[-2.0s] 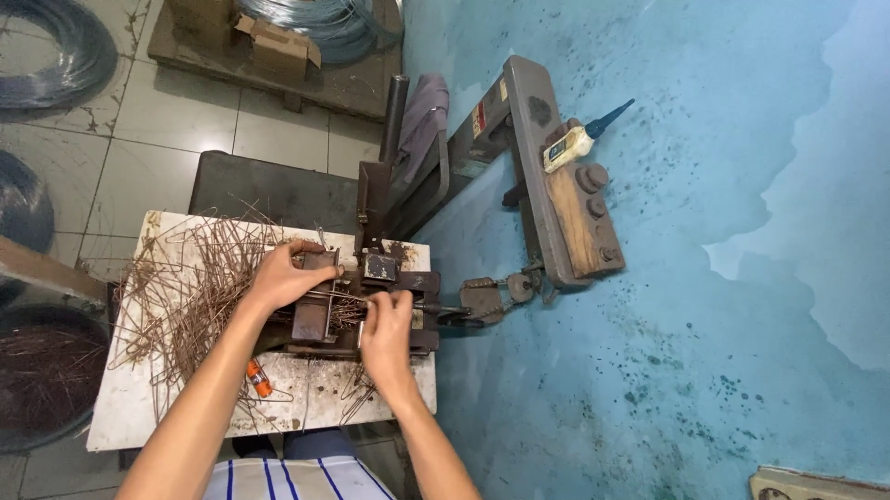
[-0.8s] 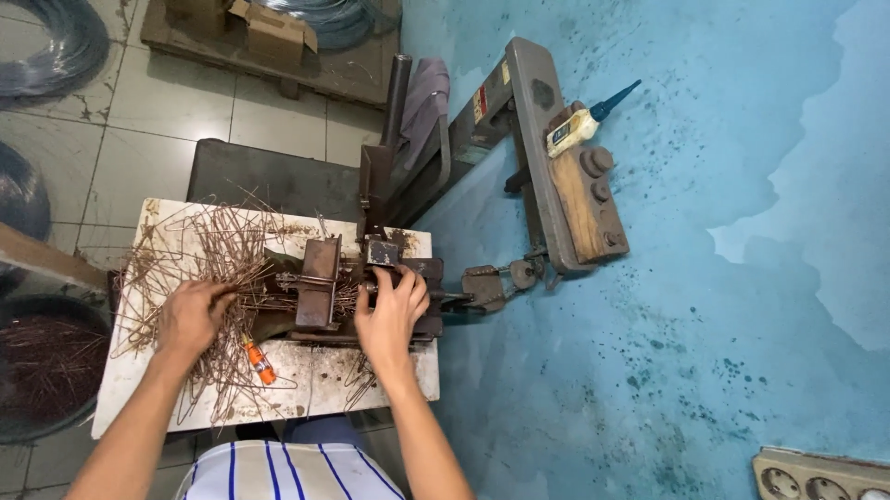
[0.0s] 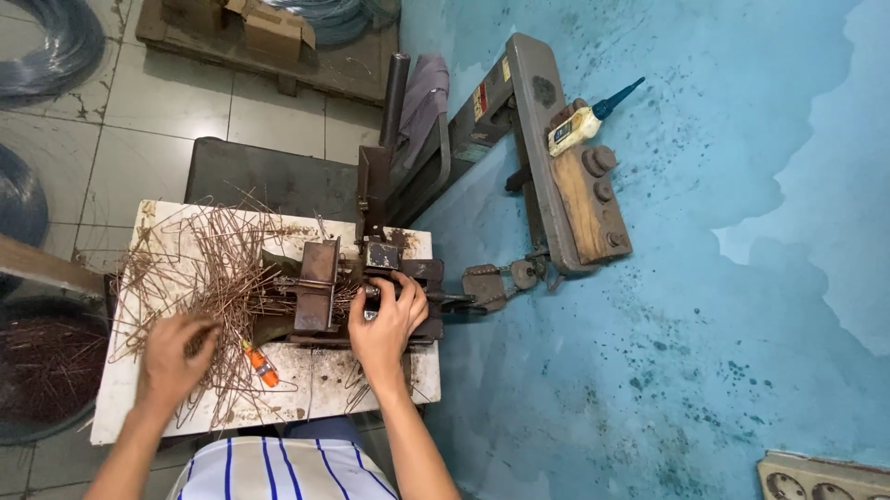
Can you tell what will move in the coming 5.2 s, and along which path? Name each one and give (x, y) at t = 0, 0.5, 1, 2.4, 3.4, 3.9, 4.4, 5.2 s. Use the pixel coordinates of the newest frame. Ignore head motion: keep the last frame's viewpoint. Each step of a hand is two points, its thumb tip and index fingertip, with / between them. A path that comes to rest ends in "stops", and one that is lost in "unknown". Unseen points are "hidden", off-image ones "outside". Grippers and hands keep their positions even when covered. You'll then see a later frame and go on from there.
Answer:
thin bent copper wire: hidden (260, 306) (297, 273) (279, 289) hidden hidden hidden hidden
thin bent copper wire: hidden hidden hidden hidden hidden (157, 311) (159, 260) (327, 285)
left hand: (219, 339)/(219, 323) (254, 307)/(258, 295) (265, 255)/(260, 235) (224, 302)/(219, 287) (138, 326)/(120, 306) (164, 325)/(150, 310) (153, 269)/(138, 249) (300, 287)/(289, 270)
right hand: (362, 293)/(371, 284) (361, 296)/(373, 289) (310, 306)/(320, 268) (287, 300)/(289, 281) (288, 296)/(290, 281) (290, 293)/(290, 280) (285, 298)/(290, 280) (364, 294)/(361, 288)

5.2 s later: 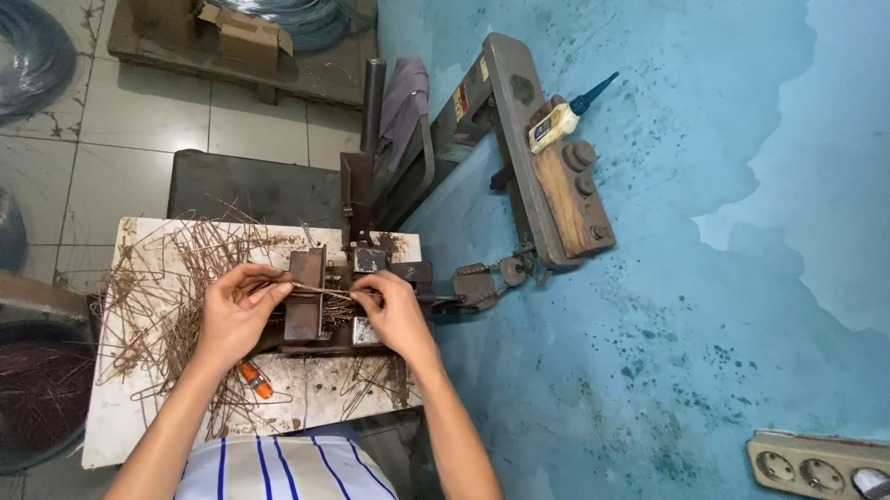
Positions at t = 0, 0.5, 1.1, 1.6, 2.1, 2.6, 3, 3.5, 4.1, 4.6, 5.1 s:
left hand: (289, 293)/(276, 277) (294, 310)/(305, 289) (306, 318)/(314, 293) (297, 310)/(305, 290) (342, 334)/(311, 288) (330, 337)/(331, 275) (324, 338)/(328, 296) (328, 340)/(330, 299) (341, 338)/(295, 261) (339, 338)/(310, 270) (338, 339)/(318, 275)
right hand: (354, 297)/(350, 292) (354, 290)/(351, 290) (362, 308)/(344, 297) (330, 370)/(326, 319) (314, 393)/(338, 346) (454, 292)/(466, 286) (446, 283)/(448, 297) (445, 283)/(442, 303) (440, 281)/(449, 288) (434, 284)/(456, 294) (423, 288)/(453, 295)

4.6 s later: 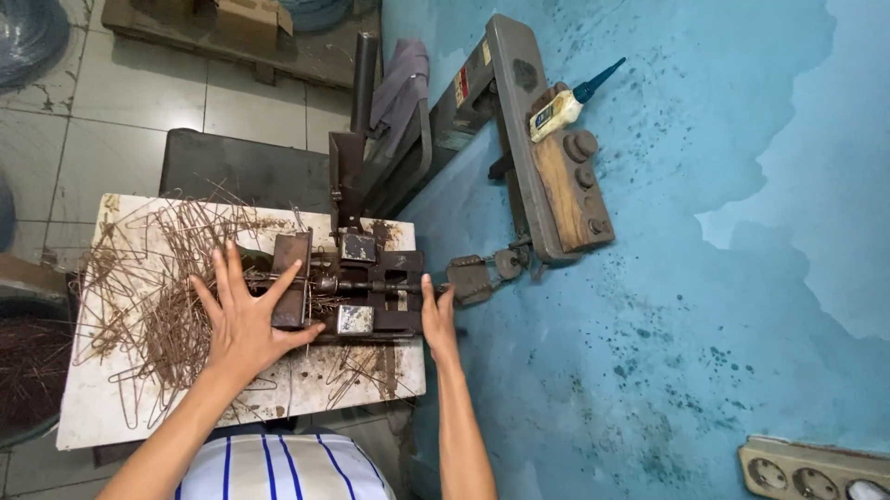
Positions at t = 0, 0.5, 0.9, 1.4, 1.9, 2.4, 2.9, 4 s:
hinged metal clamp lever: (356, 133) (356, 133) (356, 133) (356, 133) (356, 133) (356, 133) (385, 185) (365, 316)
left hand: (323, 330)/(295, 259) (323, 331)/(304, 264) (325, 329)/(304, 264) (324, 332)/(305, 264) (326, 329)/(303, 261) (319, 158)/(316, 159) (368, 227)/(363, 195) (391, 421)/(381, 403)
right hand: (425, 277)/(449, 288) (414, 281)/(446, 289) (413, 282)/(440, 291) (410, 279)/(446, 292) (399, 281)/(444, 293) (404, 282)/(435, 287) (405, 283)/(431, 288) (419, 344)/(419, 320)

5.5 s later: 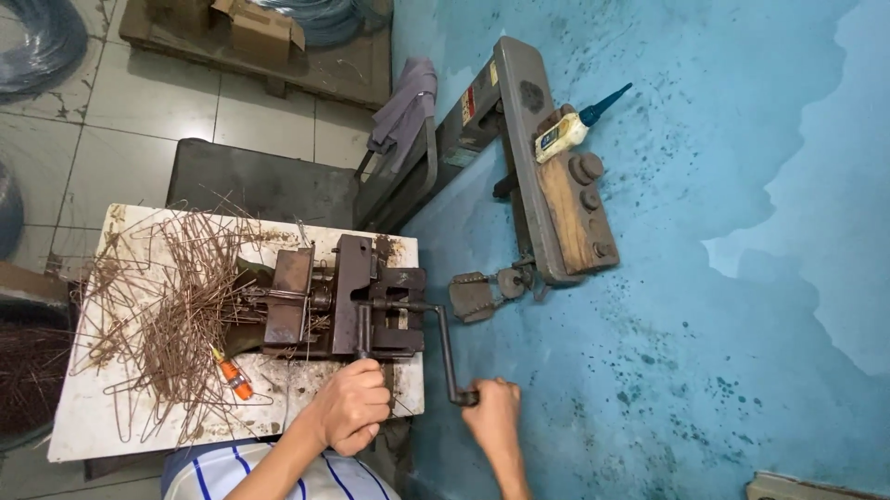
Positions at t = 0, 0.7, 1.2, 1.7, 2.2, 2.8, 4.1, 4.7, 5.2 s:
metal hand crank with shaft: (442, 319) (438, 293) (435, 317) (442, 293) (435, 320) (448, 298) (445, 295) (434, 310) (440, 318)
right hand: (474, 403)/(470, 403) (440, 253)/(447, 226) (432, 386)/(431, 386) (480, 241)/(482, 223) (428, 386)/(434, 377) (492, 247)/(493, 233) (470, 231)/(471, 232) (434, 305)/(429, 308) (462, 384)/(467, 407)

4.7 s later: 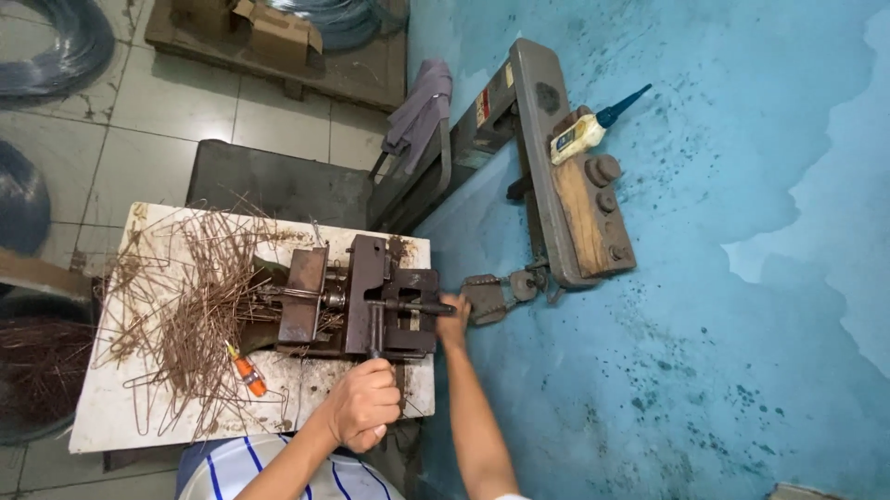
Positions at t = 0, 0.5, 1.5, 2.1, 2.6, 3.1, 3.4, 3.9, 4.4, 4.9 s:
hinged metal clamp lever: (374, 333) (372, 327) (379, 330) (386, 173) (379, 154) (370, 148) stops
left hand: (388, 424)/(380, 421) (389, 423)/(379, 419) (345, 349)/(373, 284) (353, 203)/(360, 196) (378, 224)/(350, 199) (343, 255)/(330, 241) (341, 258)/(329, 249) (338, 260)/(317, 250) (333, 264)/(317, 254) (333, 261)/(324, 256)
right hand: (445, 305)/(440, 308) (472, 384)/(477, 408) (464, 397)/(462, 391) (449, 327)/(445, 329) (450, 305)/(434, 328) (451, 303)/(437, 322) (450, 299)/(438, 315) (453, 293)/(438, 311) (458, 295)/(441, 314) (467, 292)/(452, 307)

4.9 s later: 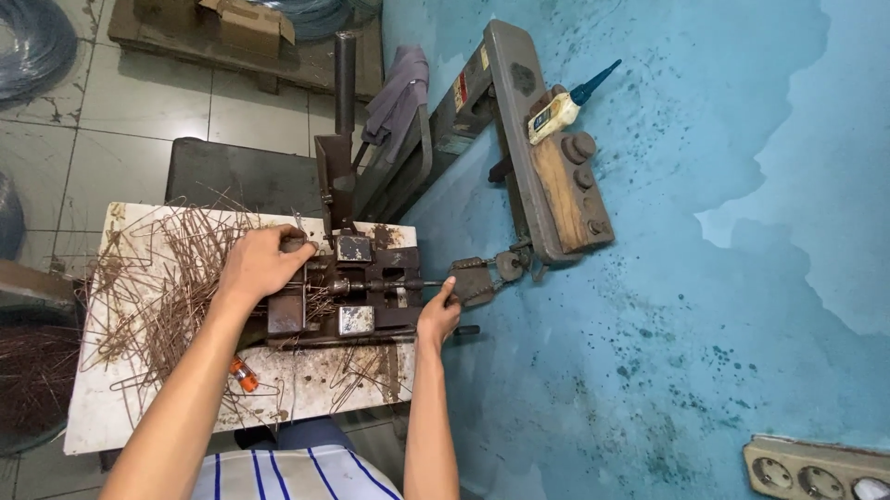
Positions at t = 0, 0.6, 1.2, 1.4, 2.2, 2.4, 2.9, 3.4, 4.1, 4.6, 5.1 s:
left hand: (316, 254)/(306, 249) (313, 253)/(307, 250) (318, 254)/(306, 251) (316, 255)/(305, 251) (314, 250)/(300, 242) (317, 249)/(301, 243) (319, 254)/(306, 249) (320, 254)/(311, 247) (191, 292)/(191, 283) (188, 310)/(187, 294) (217, 283)/(230, 262)
right hand: (453, 277)/(439, 293) (458, 276)/(451, 290) (320, 289)/(320, 289) (323, 295)/(323, 292) (326, 305)/(325, 306) (325, 307)/(325, 309) (322, 311)/(323, 308) (336, 299)/(331, 287) (333, 290)/(334, 281) (326, 290)/(330, 281) (324, 289)/(328, 282)

